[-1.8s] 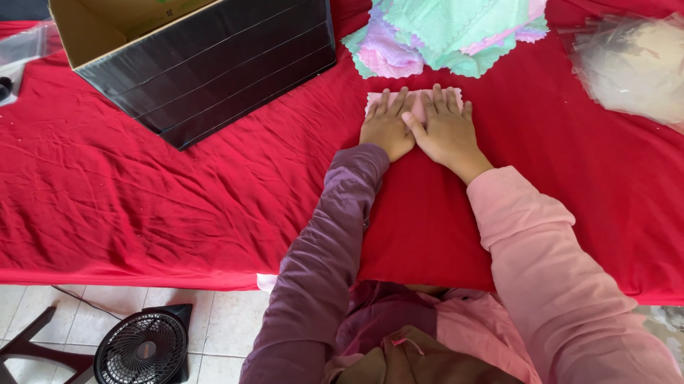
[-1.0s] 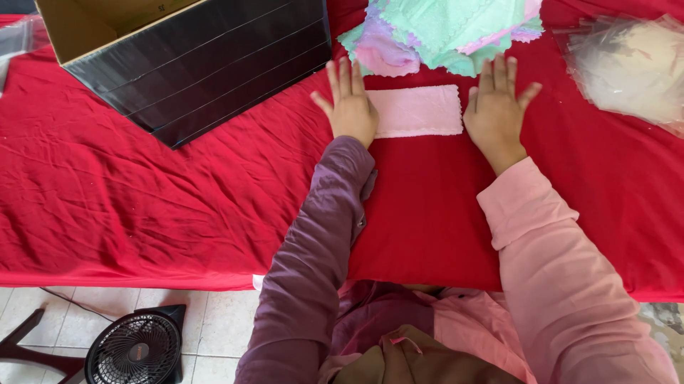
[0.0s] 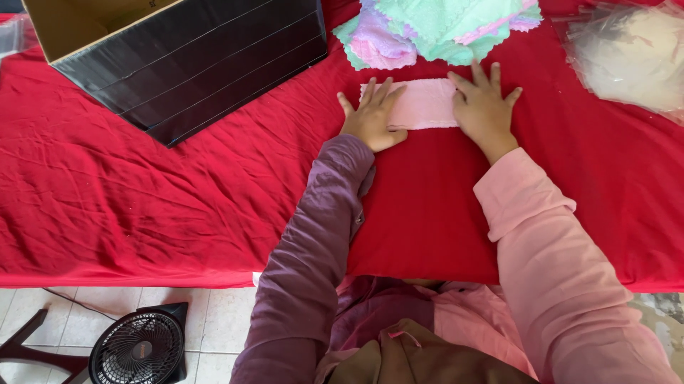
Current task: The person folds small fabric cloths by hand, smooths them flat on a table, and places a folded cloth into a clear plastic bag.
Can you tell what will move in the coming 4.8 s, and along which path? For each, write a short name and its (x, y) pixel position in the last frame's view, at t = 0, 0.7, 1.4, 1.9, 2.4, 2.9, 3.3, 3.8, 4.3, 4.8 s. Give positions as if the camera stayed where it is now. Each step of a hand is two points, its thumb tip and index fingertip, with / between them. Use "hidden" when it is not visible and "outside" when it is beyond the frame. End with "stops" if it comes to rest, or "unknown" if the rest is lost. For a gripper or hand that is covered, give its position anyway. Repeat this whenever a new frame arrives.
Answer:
pink cloth with green scalloped edge: (413, 105) (418, 96) (414, 105) (415, 110) (413, 108) (413, 111) (413, 105) (425, 87) (417, 108) (427, 101)
left hand: (406, 132)/(404, 88) (412, 123)/(400, 99) (373, 102)/(371, 72) (399, 110)/(413, 82) (409, 116)/(404, 92) (372, 107)/(371, 73) (401, 131)/(393, 124) (386, 87)/(370, 69) (393, 113)/(371, 75) (397, 96)/(378, 55)
right hand: (458, 91)/(449, 75) (440, 94)/(436, 87) (446, 86)/(465, 60) (429, 92)/(433, 61) (415, 107)/(419, 89) (461, 95)/(467, 69) (418, 132)/(416, 115) (452, 79)/(479, 45) (399, 118)/(419, 58) (392, 123)/(398, 75)

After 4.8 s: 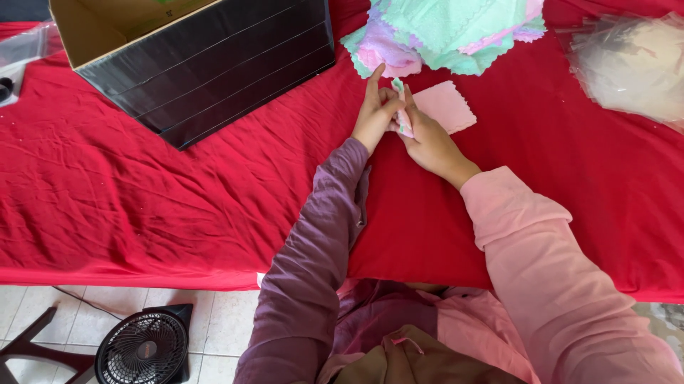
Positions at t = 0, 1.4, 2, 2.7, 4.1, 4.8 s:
pink cloth with green scalloped edge: (432, 108) (431, 109) (435, 114) (436, 108) (435, 110) (414, 119)
left hand: (403, 103)/(384, 63) (436, 140)/(433, 93) (438, 133)/(437, 100) (431, 133)/(418, 97) (410, 123)/(413, 110) (388, 296)/(450, 197)
right hand: (398, 129)/(403, 82) (440, 110)/(452, 83) (469, 82)/(476, 53) (394, 133)/(392, 100) (422, 148)/(423, 96) (423, 112)/(423, 96)

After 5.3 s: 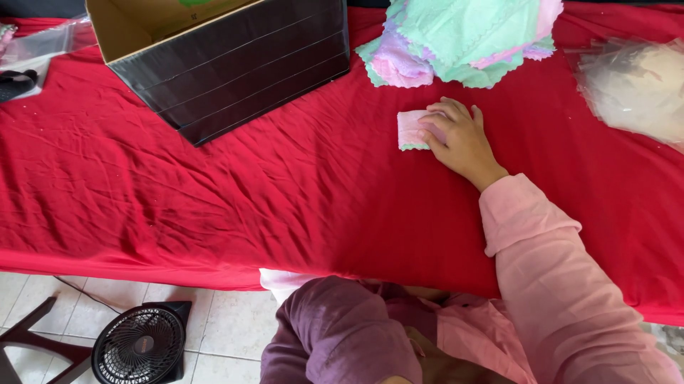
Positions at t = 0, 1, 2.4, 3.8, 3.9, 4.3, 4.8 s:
pink cloth with green scalloped edge: (422, 129) (426, 125) (428, 131) (437, 128) (436, 128) (441, 127) (442, 128)
left hand: (380, 241)/(437, 170) (298, 199)/(328, 182) (404, 119)/(387, 127) (448, 144)/(439, 115) (446, 146)/(438, 116) (453, 143)/(435, 111) unknown
right hand: (423, 134)/(421, 126) (411, 143)/(403, 125) (402, 154)/(425, 103) (428, 125)/(424, 109) (431, 121)/(428, 105) (529, 81)/(539, 64) (602, 102)/(626, 94)

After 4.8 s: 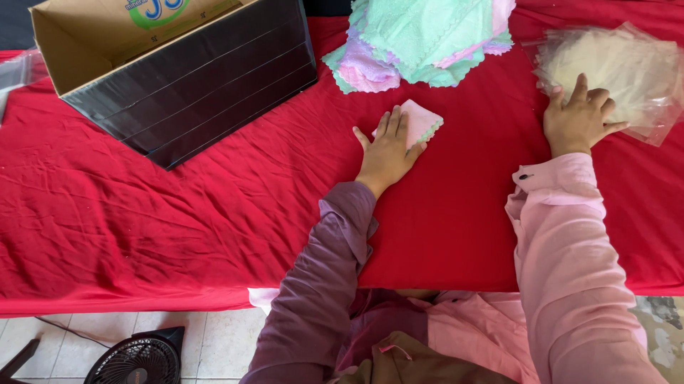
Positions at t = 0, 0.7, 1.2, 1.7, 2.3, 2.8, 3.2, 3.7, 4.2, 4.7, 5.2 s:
clear plastic bag: hidden (584, 61) (544, 55) (520, 72) (466, 82) (424, 117) (408, 106) (404, 108) (388, 102) (364, 98) (365, 99)
right hand: (561, 87)/(582, 77) (561, 86)/(565, 105) (523, 75)/(518, 66) (491, 99)/(507, 81) (465, 86)/(467, 84) (481, 73)/(452, 66) (412, 126)/(439, 69) (417, 115)/(435, 71) (420, 115)/(428, 80) (419, 122)/(425, 95) (434, 120)/(432, 85)

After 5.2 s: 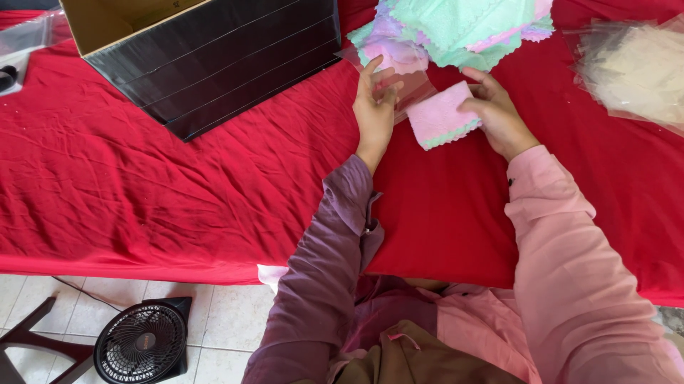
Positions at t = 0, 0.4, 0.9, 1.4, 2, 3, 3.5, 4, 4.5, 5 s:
pink cloth with green scalloped edge: (442, 116) (447, 133) (452, 146) (442, 122) (446, 116) (446, 117) (456, 105) (455, 100) (464, 94) (467, 95)
clear plastic bag: (389, 81) (387, 80) (388, 81) (386, 72) (403, 81) (397, 74) (398, 75) (396, 73) (401, 77) (403, 77)
left hand: (391, 86)/(381, 60) (391, 84)/(379, 57) (394, 84)/(379, 58) (391, 83)/(385, 63) (401, 74)/(408, 64) (418, 85)/(416, 61) (419, 90)/(419, 62) (419, 91)/(421, 72) (428, 93)/(422, 74) (437, 97)/(430, 70)
right hand: (460, 108)/(461, 70) (454, 102)/(453, 93) (446, 133)/(446, 142) (442, 112)/(432, 101) (438, 102)/(440, 93) (440, 102)/(438, 92) (454, 90)/(467, 73) (439, 103)/(488, 55) (437, 99)/(506, 46) (447, 89)/(504, 50)

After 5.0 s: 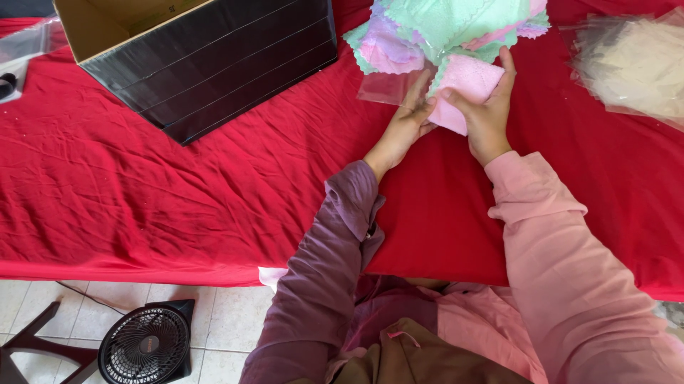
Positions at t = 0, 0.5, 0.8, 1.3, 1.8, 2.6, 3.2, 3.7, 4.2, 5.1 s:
pink cloth with green scalloped edge: (464, 94) (453, 94) (456, 94) (451, 98) (448, 95) (443, 94) (440, 94) (443, 93) (447, 93) (429, 90)
clear plastic bag: (400, 77) (396, 67) (395, 67) (389, 65) (391, 65) (386, 60) (385, 60) (384, 62) (385, 63) (377, 54)
left hand: (435, 97)/(427, 70) (430, 115)/(426, 60) (430, 98)/(429, 70) (432, 98)/(431, 67) (435, 103)/(432, 76) (426, 94)/(424, 57) (429, 95)/(421, 51) (418, 84)/(422, 53) (426, 94)/(425, 58) (424, 99)/(422, 85)
right hand: (444, 88)/(501, 48) (462, 79)/(446, 74) (471, 72)/(446, 73) (432, 103)/(435, 83) (431, 105)/(435, 96) (448, 89)/(433, 85) (448, 88)/(430, 86) (429, 105)/(433, 88) (443, 93)/(439, 86) (441, 97)/(433, 98)

